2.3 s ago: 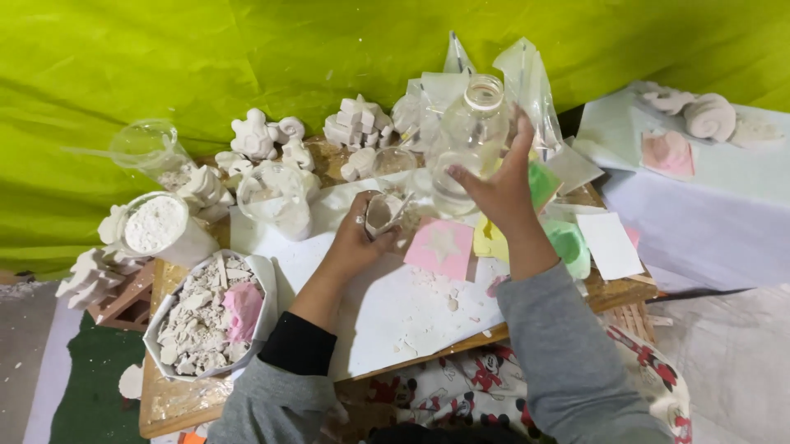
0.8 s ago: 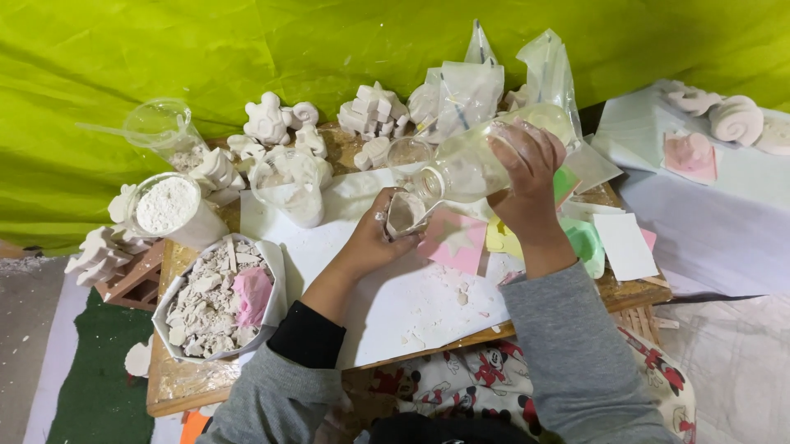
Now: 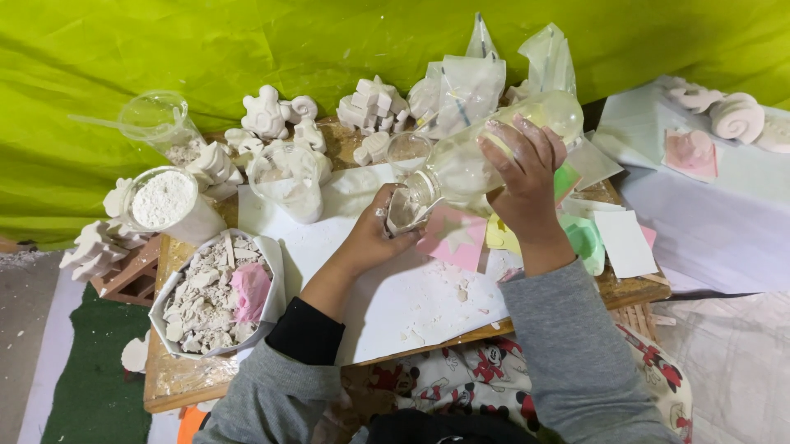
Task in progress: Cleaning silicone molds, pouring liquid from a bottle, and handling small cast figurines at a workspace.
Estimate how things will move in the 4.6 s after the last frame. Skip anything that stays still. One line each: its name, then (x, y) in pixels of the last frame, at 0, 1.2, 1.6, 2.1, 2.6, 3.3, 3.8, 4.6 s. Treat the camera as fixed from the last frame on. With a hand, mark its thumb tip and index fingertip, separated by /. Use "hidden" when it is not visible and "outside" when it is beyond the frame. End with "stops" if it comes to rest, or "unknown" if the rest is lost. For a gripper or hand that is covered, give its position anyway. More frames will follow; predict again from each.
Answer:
clear plastic bottle: (491, 154) (478, 160) (498, 133) (482, 133) (487, 128) stops
thin stirring stick: (426, 211) (427, 207) (429, 203) (423, 195) (429, 197) (431, 210) (436, 202) (440, 201)
right hand: (488, 153)/(478, 144) (480, 161)/(480, 139) (473, 165)/(530, 113) (457, 172)/(513, 120) (459, 202)/(480, 160) (424, 211)/(422, 208) (434, 199)/(433, 197) (438, 197)/(439, 195)

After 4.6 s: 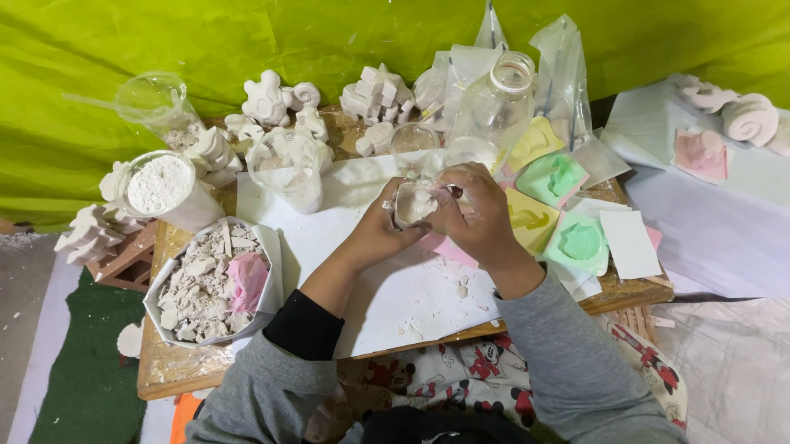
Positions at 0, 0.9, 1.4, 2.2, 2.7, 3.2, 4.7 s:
small mixing cup: (416, 203) (411, 206) (410, 207) (409, 208) (410, 211) (408, 212) (391, 215)
thin stirring stick: (439, 191) (433, 198) (428, 208) (422, 214) (423, 218) (426, 208) (411, 210)
left hand: (430, 223)/(422, 183) (430, 225)/(423, 191) (431, 229)/(422, 193) (428, 234)/(419, 198) (435, 239)/(424, 202) (432, 236)/(427, 202) (409, 245)/(403, 203)
right hand: (438, 188)/(438, 186) (427, 198)/(426, 196) (422, 208)/(424, 208) (410, 216)/(417, 216) (419, 213)/(422, 215) (423, 204)/(423, 210) (404, 209)/(399, 208)

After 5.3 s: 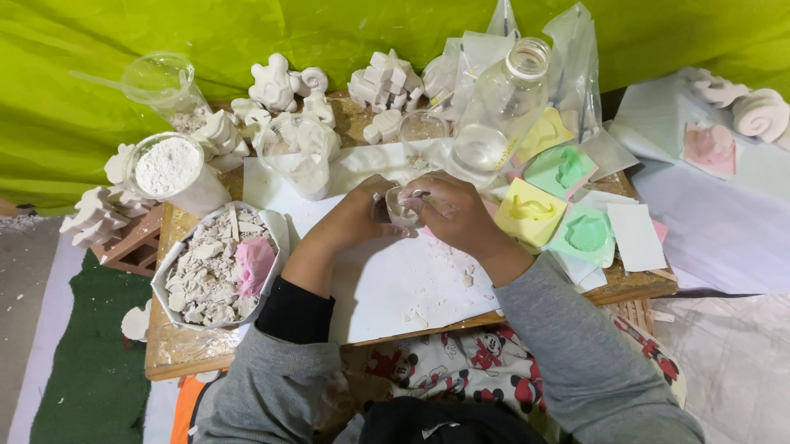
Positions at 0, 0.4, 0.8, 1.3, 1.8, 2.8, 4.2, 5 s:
clear plastic cup with some plaster powder: (296, 157) (296, 157) (296, 157) (302, 146) (374, 163) (380, 165) (384, 153) (323, 130)
clear plastic spoon: hidden hidden hidden (318, 165) (408, 180) (407, 182) (418, 158) (448, 155)
left hand: (407, 238)/(406, 200) (373, 209)/(366, 166) (327, 170)/(279, 176) (341, 155)/(283, 140) (398, 169)/(351, 138) (389, 155)/(350, 144) (374, 157)/(348, 138) (337, 160)/(292, 138)
right hand: (405, 199)/(402, 198) (409, 192)/(405, 191) (411, 192)/(406, 190) (410, 190)/(410, 169) (416, 206)/(422, 164) (425, 187)/(406, 182) (469, 148)/(459, 145) (527, 137)/(514, 136)

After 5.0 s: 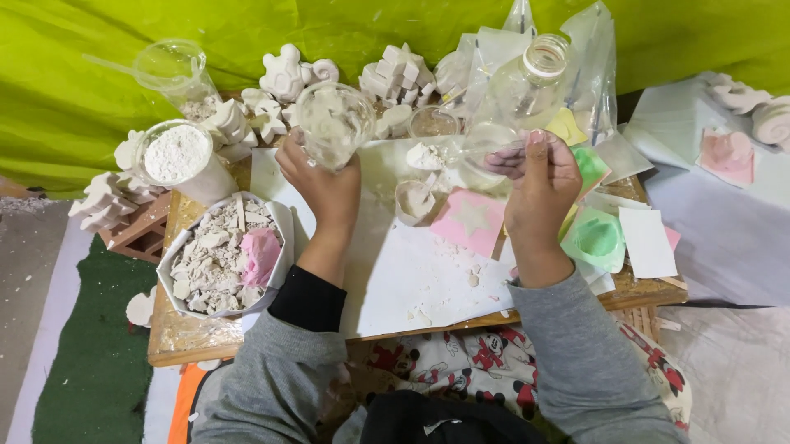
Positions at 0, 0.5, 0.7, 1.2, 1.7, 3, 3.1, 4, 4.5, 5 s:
clear plastic cup with some plaster powder: (333, 125) (332, 125) (335, 127) (388, 152) (409, 155) (369, 135) (355, 128) (370, 133) (409, 159) (413, 153)
clear plastic spoon: (459, 154) (444, 195) (441, 199) (451, 167) (423, 180) (453, 154) (456, 158) (463, 161) (433, 173) (421, 172)
left hand: (346, 155)/(302, 132) (358, 147)/(306, 129) (359, 146)/(306, 124) (383, 148)/(351, 121) (391, 161)/(370, 133) (350, 162)/(331, 120) (340, 159)/(318, 119) (362, 153)/(333, 119) (403, 170)/(374, 135) (380, 166)/(374, 126)
right hand: (541, 139)/(528, 137) (452, 200)/(451, 194) (452, 218)/(449, 212) (492, 202)/(493, 196) (437, 196)/(425, 195) (536, 140)/(534, 137) (538, 140)/(537, 137) (536, 206)/(539, 201) (450, 195)/(445, 189) (447, 185)/(438, 181)

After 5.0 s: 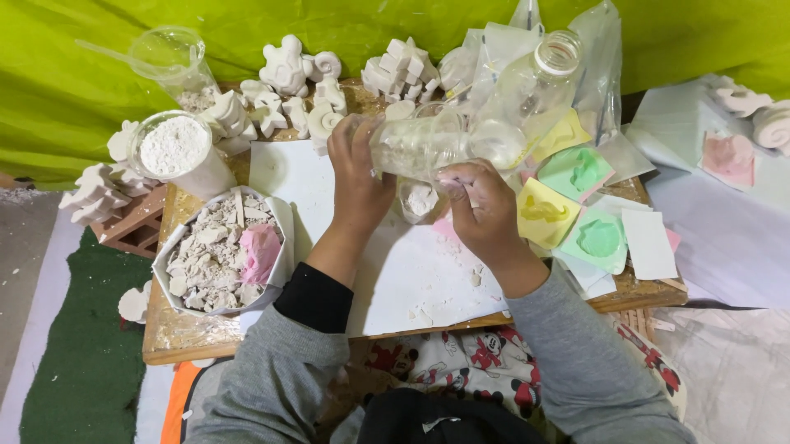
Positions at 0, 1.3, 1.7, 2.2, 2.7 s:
clear plastic cup with some plaster powder: (417, 147) (415, 147) (416, 145) (400, 137) (341, 112)
clear plastic spoon: (426, 166) (424, 162) (426, 157) (449, 143) (464, 159)
left hand: (383, 159)/(379, 119) (376, 158)/(373, 111) (384, 162)/(373, 111) (381, 163)/(361, 108) (345, 154)/(308, 121)
right hand: (452, 180)/(443, 176) (456, 169)/(444, 165) (485, 154)/(472, 148) (525, 143)/(512, 135) (548, 145)/(532, 141)

